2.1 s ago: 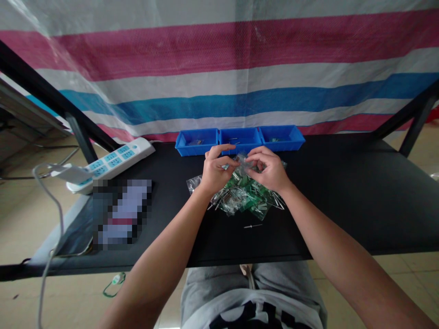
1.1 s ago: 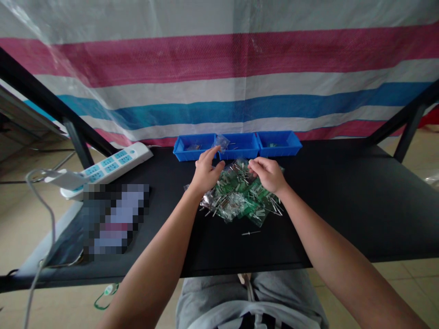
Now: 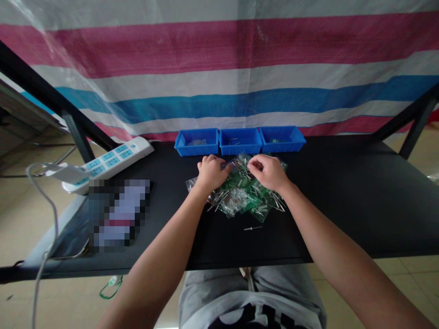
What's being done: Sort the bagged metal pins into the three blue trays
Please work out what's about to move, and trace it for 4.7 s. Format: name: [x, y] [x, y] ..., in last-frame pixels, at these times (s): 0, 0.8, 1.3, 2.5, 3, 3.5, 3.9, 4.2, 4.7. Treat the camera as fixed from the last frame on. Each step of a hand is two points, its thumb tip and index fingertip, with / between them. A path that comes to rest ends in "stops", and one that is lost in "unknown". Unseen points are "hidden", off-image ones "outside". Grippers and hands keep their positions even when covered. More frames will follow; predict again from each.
small clear plastic bag: [225, 165] [242, 165] [244, 167] [246, 159] [204, 135] [200, 138] [197, 140] stops
left hand: [231, 165]/[227, 164] [241, 159]/[238, 160] [240, 166]/[239, 169] [238, 162]/[238, 162] [213, 153]/[204, 137] [215, 157]/[204, 139] [232, 164]/[228, 165] [233, 174]/[231, 177] [242, 167]/[241, 168]
right hand: [250, 166]/[250, 169] [243, 168]/[242, 169] [247, 169]/[242, 161] [248, 159]/[251, 151] [249, 165]/[247, 163] [248, 168]/[245, 167] [249, 167]/[246, 170] [247, 169]/[245, 171] [246, 163]/[250, 171]

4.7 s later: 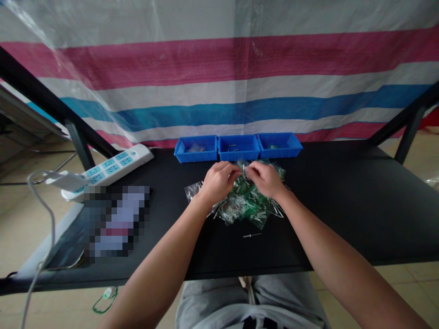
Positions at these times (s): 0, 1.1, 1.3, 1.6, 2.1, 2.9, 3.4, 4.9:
silver metal pin: [243, 171] [243, 165] [246, 169] [249, 173] [226, 145] hidden hidden hidden
left hand: [240, 173]/[240, 174] [241, 173]/[241, 165] [245, 177]/[244, 173] [249, 182]/[247, 171] [240, 172]/[228, 149] [226, 173]/[232, 165] [234, 167]/[234, 172] [239, 174]/[239, 174]
right hand: [244, 169]/[248, 178] [255, 158]/[255, 170] [253, 159]/[254, 173] [258, 155]/[253, 167] [257, 157]/[252, 166] [246, 175]/[246, 177] [247, 168]/[248, 174] [246, 169]/[245, 172]

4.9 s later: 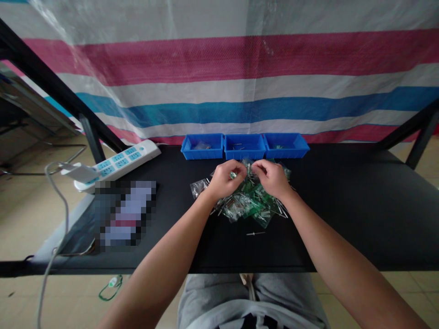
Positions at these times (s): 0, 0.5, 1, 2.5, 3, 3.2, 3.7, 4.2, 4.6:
silver metal pin: [248, 169] [235, 146] hidden hidden hidden hidden hidden hidden hidden
silver metal pin: hidden hidden hidden [250, 167] [249, 167] [249, 167] [253, 169] [227, 139] hidden
left hand: [245, 172]/[245, 172] [240, 164]/[236, 151] [235, 166]/[235, 156] [247, 171]/[248, 170] [243, 167]/[241, 176] [243, 166]/[245, 169] [250, 175]/[252, 174] [241, 164]/[236, 148] [235, 169]/[240, 164]
right hand: [252, 167]/[251, 171] [250, 169]/[250, 164] [255, 169]/[252, 168] [254, 165]/[258, 165] [254, 165]/[255, 166] [254, 163]/[256, 168] [257, 157]/[259, 167] [259, 156]/[258, 160] [254, 168]/[252, 170]

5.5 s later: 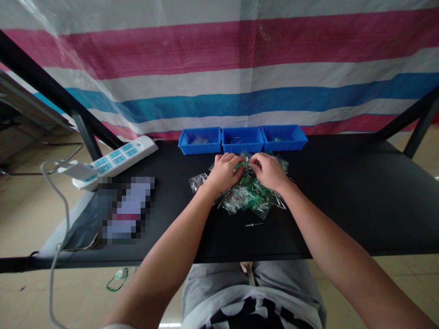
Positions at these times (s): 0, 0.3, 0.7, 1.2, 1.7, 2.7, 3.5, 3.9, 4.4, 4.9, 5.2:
silver metal pin: [247, 163] [246, 163] [247, 160] [248, 164] [234, 140] hidden hidden hidden hidden hidden hidden
left hand: [242, 167]/[244, 162] [245, 164]/[242, 168] [245, 164]/[244, 159] [247, 170]/[250, 172] [237, 165]/[236, 146] [235, 171]/[244, 162] [236, 172]/[244, 158] [246, 166]/[248, 162] [245, 157]/[243, 159] [238, 155]/[238, 151] [246, 164]/[246, 161]
right hand: [252, 165]/[251, 167] [249, 164]/[248, 162] [248, 160]/[251, 165] [252, 156]/[262, 172] [255, 152]/[258, 170] [246, 173]/[244, 169] [247, 166]/[245, 170] [251, 160]/[249, 164] [248, 164]/[248, 162] [252, 156]/[252, 165] [255, 155]/[256, 168]

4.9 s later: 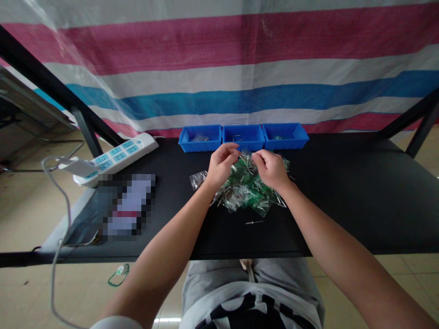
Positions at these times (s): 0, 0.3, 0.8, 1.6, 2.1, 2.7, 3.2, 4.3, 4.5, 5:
silver metal pin: hidden hidden hidden hidden hidden hidden [245, 159] [248, 160] [230, 135] hidden
left hand: [239, 152]/[239, 148] [246, 162]/[246, 159] [247, 161]/[245, 156] [233, 160]/[236, 151] [238, 166]/[242, 162] [246, 165]/[248, 158] [242, 158]/[239, 164] [247, 162]/[244, 164] [240, 154]/[235, 141] [236, 159]/[236, 146]
right hand: [253, 154]/[252, 162] [256, 152]/[257, 166] [262, 147]/[262, 165] [255, 162]/[253, 163] [255, 166]/[253, 168] [255, 161]/[251, 162] [250, 161]/[249, 160] [249, 157]/[250, 159] [254, 153]/[253, 152] [256, 163]/[252, 161]

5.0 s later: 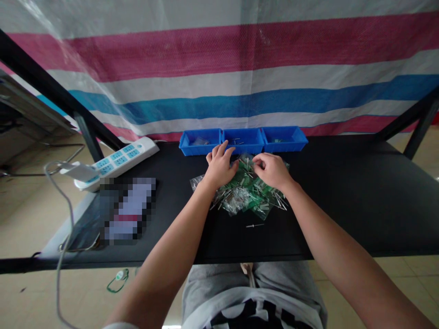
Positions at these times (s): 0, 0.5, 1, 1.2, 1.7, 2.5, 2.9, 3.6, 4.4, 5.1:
silver metal pin: hidden hidden hidden [249, 163] [246, 163] [247, 162] [249, 163] [250, 164] [232, 141] hidden
left hand: [236, 162]/[236, 149] [242, 173]/[241, 169] [242, 170]/[242, 165] [243, 166]/[244, 166] [246, 163]/[245, 167] [241, 158]/[243, 163] [246, 166]/[246, 161] [247, 170]/[247, 170] [237, 159]/[236, 151] [237, 165]/[239, 161]
right hand: [256, 166]/[252, 164] [252, 175]/[252, 176] [253, 171]/[253, 172] [251, 166]/[251, 167] [248, 166]/[246, 162] [251, 160]/[251, 166] [253, 156]/[257, 172] [253, 154]/[262, 174] [258, 150]/[262, 167] [253, 165]/[249, 160]

